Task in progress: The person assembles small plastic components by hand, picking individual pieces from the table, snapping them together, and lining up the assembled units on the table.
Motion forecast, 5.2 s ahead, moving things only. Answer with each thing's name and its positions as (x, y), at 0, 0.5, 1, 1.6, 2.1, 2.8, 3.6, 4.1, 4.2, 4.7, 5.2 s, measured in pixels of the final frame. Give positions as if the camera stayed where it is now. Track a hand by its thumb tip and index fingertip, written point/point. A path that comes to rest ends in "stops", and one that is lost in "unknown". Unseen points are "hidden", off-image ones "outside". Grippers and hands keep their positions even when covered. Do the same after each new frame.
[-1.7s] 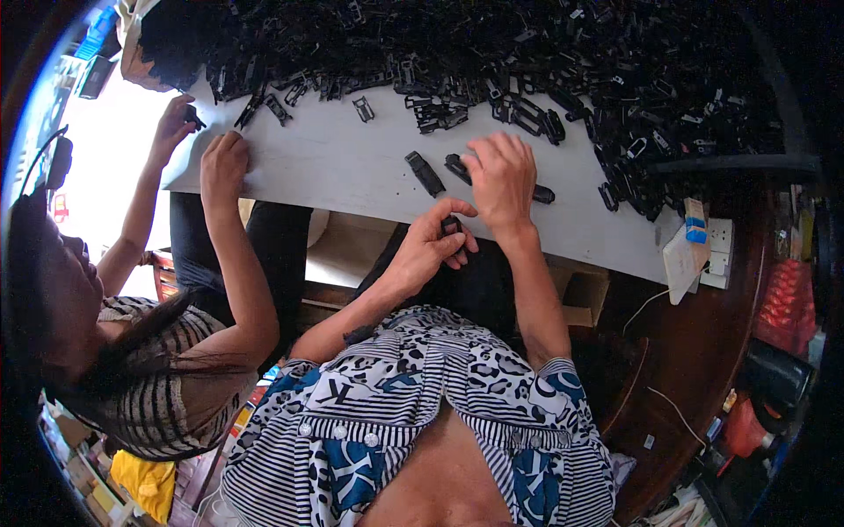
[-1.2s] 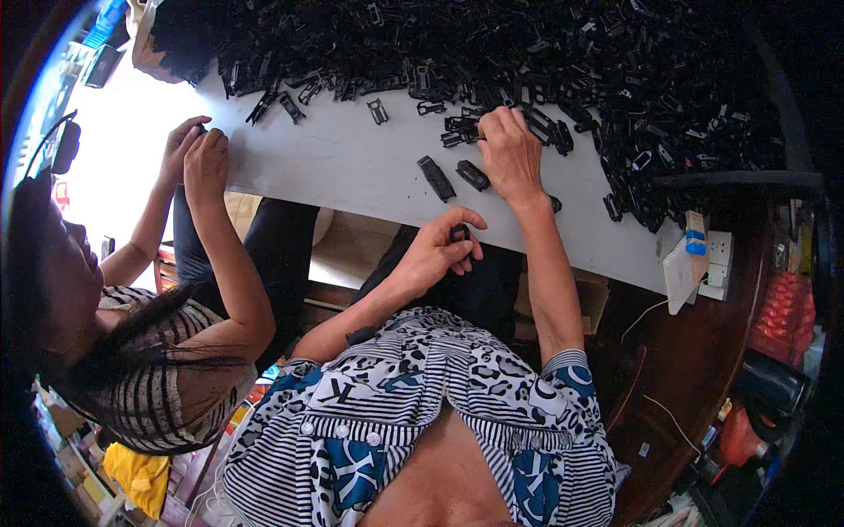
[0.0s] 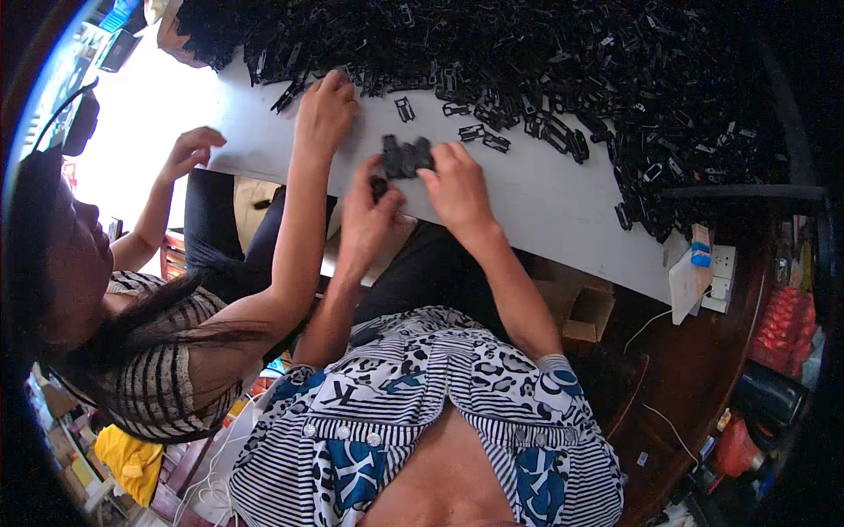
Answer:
assembled black plastic clip: (392, 155) (346, 163) hidden hidden hidden hidden hidden hidden hidden hidden hidden
assembled black plastic clip: (407, 159) (366, 145) hidden hidden hidden hidden hidden hidden hidden hidden hidden
assembled black plastic clip: (423, 153) (382, 136) hidden hidden hidden hidden hidden hidden hidden hidden hidden
black plastic clip shell: (378, 187) (354, 190) (379, 195) (445, 188) (487, 200) (533, 191) (541, 181) stops
black slotted clip insert: (496, 141) (493, 150) (494, 173) (540, 166) (534, 177) (534, 177) hidden hidden hidden hidden hidden
black plastic clip shell: (624, 216) (624, 216) (624, 216) (624, 216) (624, 216) (624, 216) (625, 210) (605, 212) (601, 213) (583, 193) (502, 171)
left hand: (397, 194)/(382, 160) (361, 191)/(329, 151) (382, 200)/(381, 170) (455, 187)/(461, 167) (488, 198)/(491, 186) (501, 207)/(504, 196) (468, 204)/(473, 192) (477, 211)/(485, 201) (473, 207)/(482, 199) (453, 189)/(464, 179) (458, 190)/(471, 166)
right hand: (423, 172)/(434, 159) (498, 160)/(497, 142) (498, 163)/(490, 155) (528, 176)/(539, 165) (512, 209)/(524, 191) (520, 208)/(534, 186) (604, 206)/(620, 196) (599, 220)/(610, 205) (598, 219)/(606, 200) (575, 202)/(591, 196) (488, 182)/(504, 173)

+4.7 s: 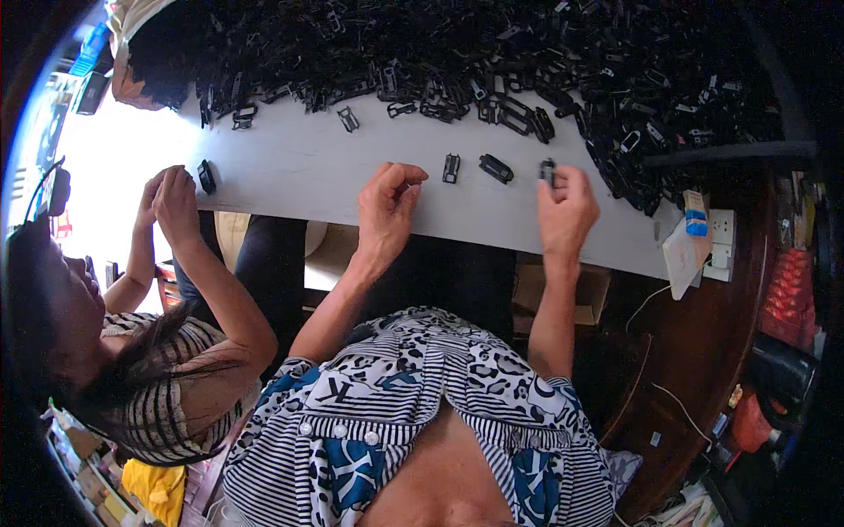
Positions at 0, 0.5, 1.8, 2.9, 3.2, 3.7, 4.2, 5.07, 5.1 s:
black plastic clip shell: (547, 173) (451, 165) (449, 180) stops
black plastic clip shell: hidden hidden hidden (518, 124) (527, 159) (552, 171) (557, 183) stops
black slotted clip insert: hidden hidden hidden hidden hidden (483, 80) (505, 165) (506, 175) (508, 176)
left hand: (411, 189)/(420, 177) (417, 189)/(426, 162) (431, 185)/(434, 145) (425, 170)/(439, 144) (462, 155)/(476, 140) (485, 115)/(484, 113) (502, 136)/(498, 139) (497, 177)/(512, 159) (497, 177)/(512, 159)
right hand: (546, 183)/(562, 173) (446, 175)/(461, 164) (452, 195)/(461, 170) (527, 136)/(531, 127) (531, 172)/(538, 164) (551, 187)/(561, 180) (554, 200)/(569, 176) (543, 185)/(573, 178) (543, 185)/(573, 177)

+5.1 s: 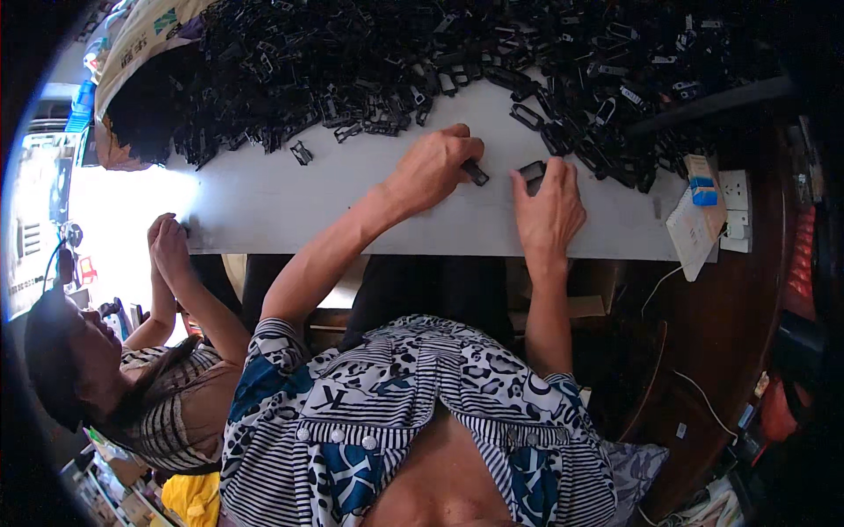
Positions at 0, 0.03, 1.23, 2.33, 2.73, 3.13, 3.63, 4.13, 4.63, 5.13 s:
black plastic clip shell: (405, 189) (405, 189) (405, 189) (405, 189) (405, 189) (405, 189) (405, 189) (405, 189) (351, 189) (281, 175)
black plastic clip shell: (400, 201) (400, 201) (400, 201) (400, 201) (400, 201) (400, 201) (400, 201) (400, 201) (354, 201) (272, 199)
black plastic clip shell: (533, 175) (536, 174) (468, 180) (468, 180) (468, 180) (468, 180) (468, 180) (468, 180) (393, 205) (287, 219)
black plastic clip shell: (526, 116) (526, 116) (526, 116) (535, 173) (543, 182) (519, 162) (487, 152) (482, 161) (401, 188) (292, 194)
black slotted clip insert: hidden hidden (418, 93) (496, 130) (496, 149) (487, 158) hidden hidden hidden hidden
left hand: (464, 177)/(476, 154) (464, 177)/(477, 154) (424, 122)/(416, 112) (507, 154)/(512, 135) (500, 169)/(509, 147) (472, 148)/(485, 121) (393, 171)/(400, 147) (375, 212)/(378, 183) (356, 223)/(353, 188) (263, 215)/(255, 186)
right hand: (518, 176)/(549, 162) (518, 176)/(549, 161) (525, 148)/(534, 132) (546, 182)/(540, 165) (531, 188)/(557, 176) (513, 176)/(530, 158) (491, 168)/(500, 148) (487, 172)/(497, 156) (407, 200)/(417, 180) (306, 195)/(306, 177)

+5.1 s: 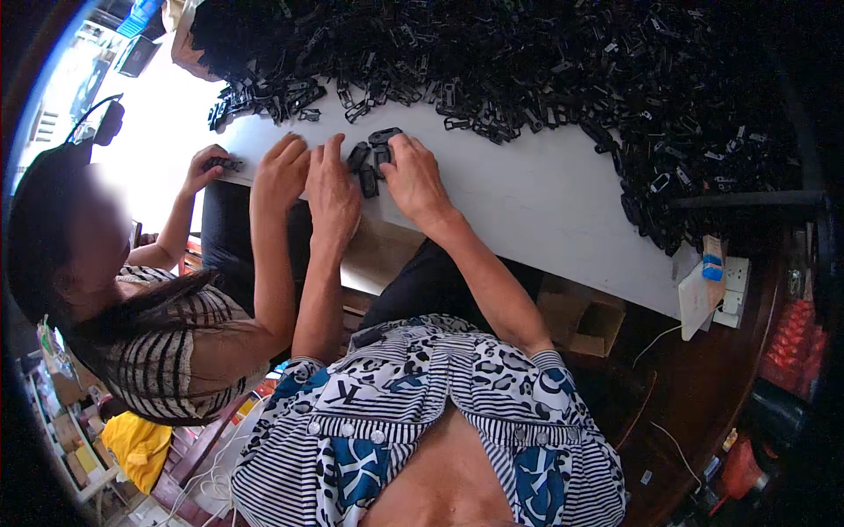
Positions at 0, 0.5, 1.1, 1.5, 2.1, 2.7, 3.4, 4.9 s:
black slotted clip insert: hidden hidden (503, 176) (509, 199) (502, 189) (530, 205) (537, 211) (520, 219)
black slotted clip insert: hidden hidden hidden (524, 196) (530, 188) (531, 155) stops
black plastic clip shell: hidden hidden hidden hidden hidden hidden (619, 208) (552, 219)
left hand: (338, 169)/(342, 138) (453, 144)/(475, 120) (497, 186)/(500, 163) (503, 197)/(506, 178) (488, 189)/(488, 185) (518, 213)/(525, 203) (534, 214)/(534, 209) (510, 224)/(523, 201)
right hand: (387, 166)/(395, 149) (518, 155)/(510, 136) (553, 198)/(559, 185) (515, 198)/(532, 191) (541, 198)/(548, 192) (518, 212)/(533, 193) (619, 213)/(629, 210) (544, 230)/(560, 214)

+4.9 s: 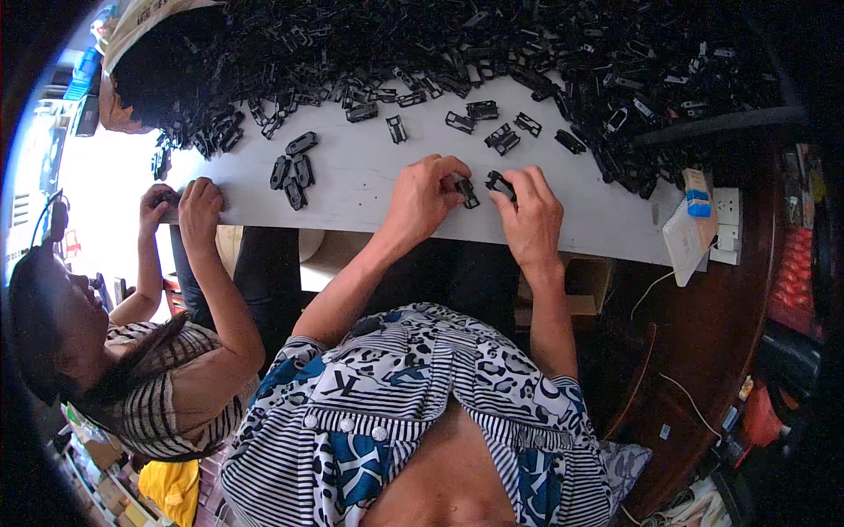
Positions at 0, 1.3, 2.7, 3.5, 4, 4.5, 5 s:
black slotted clip insert: (466, 191) (443, 191) (461, 173) (438, 174) (434, 176) hidden hidden
black plastic clip shell: (500, 184) (460, 192) (477, 173) (463, 174) (457, 178) (453, 195) (453, 195)
left hand: (456, 199)/(465, 172) (448, 204)/(458, 172) (438, 184)/(444, 160) (440, 183)/(442, 171) (438, 183)/(438, 170) (450, 162)/(453, 146) (490, 137)/(486, 125)
right hand: (494, 197)/(508, 177) (463, 209)/(471, 192) (476, 184)/(485, 167) (468, 189)/(474, 167) (468, 192)/(475, 175) (466, 195)/(468, 181) (519, 147)/(520, 128)

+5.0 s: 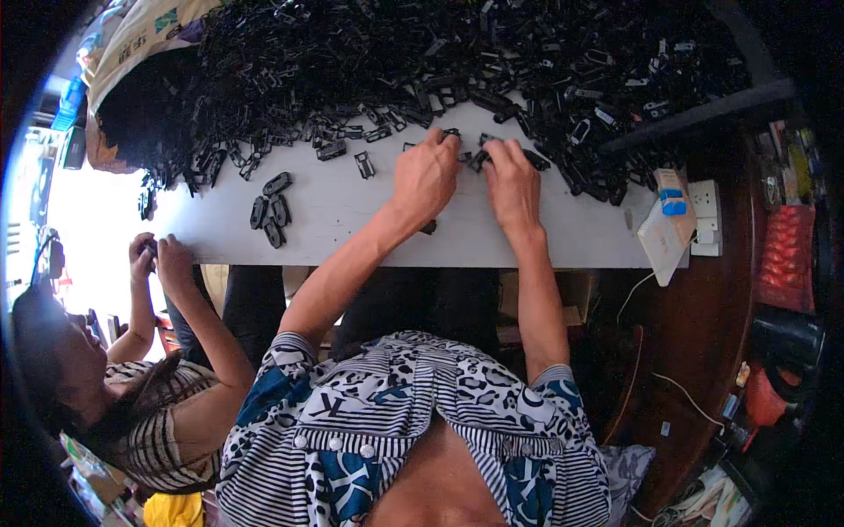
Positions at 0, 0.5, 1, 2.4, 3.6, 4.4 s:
black plastic clip shell: (535, 159) (525, 173) (488, 187) (424, 211) (431, 216) (431, 216)
black slotted clip insert: (480, 158) (474, 143) (474, 143) (474, 143) (474, 143) (472, 189)
black slotted clip insert: (485, 142) (485, 142) (485, 142) (485, 142) (496, 143) (509, 179)
left hand: (456, 163)/(451, 152) (458, 196)/(468, 175) (482, 164)/(484, 167) (401, 242)/(418, 223) (440, 186)/(453, 164) (464, 193)/(476, 173)
right hand: (486, 170)/(485, 151) (528, 175)/(528, 162) (500, 191)/(487, 171) (436, 209)/(432, 198) (501, 153)/(505, 139) (522, 135)/(532, 132)

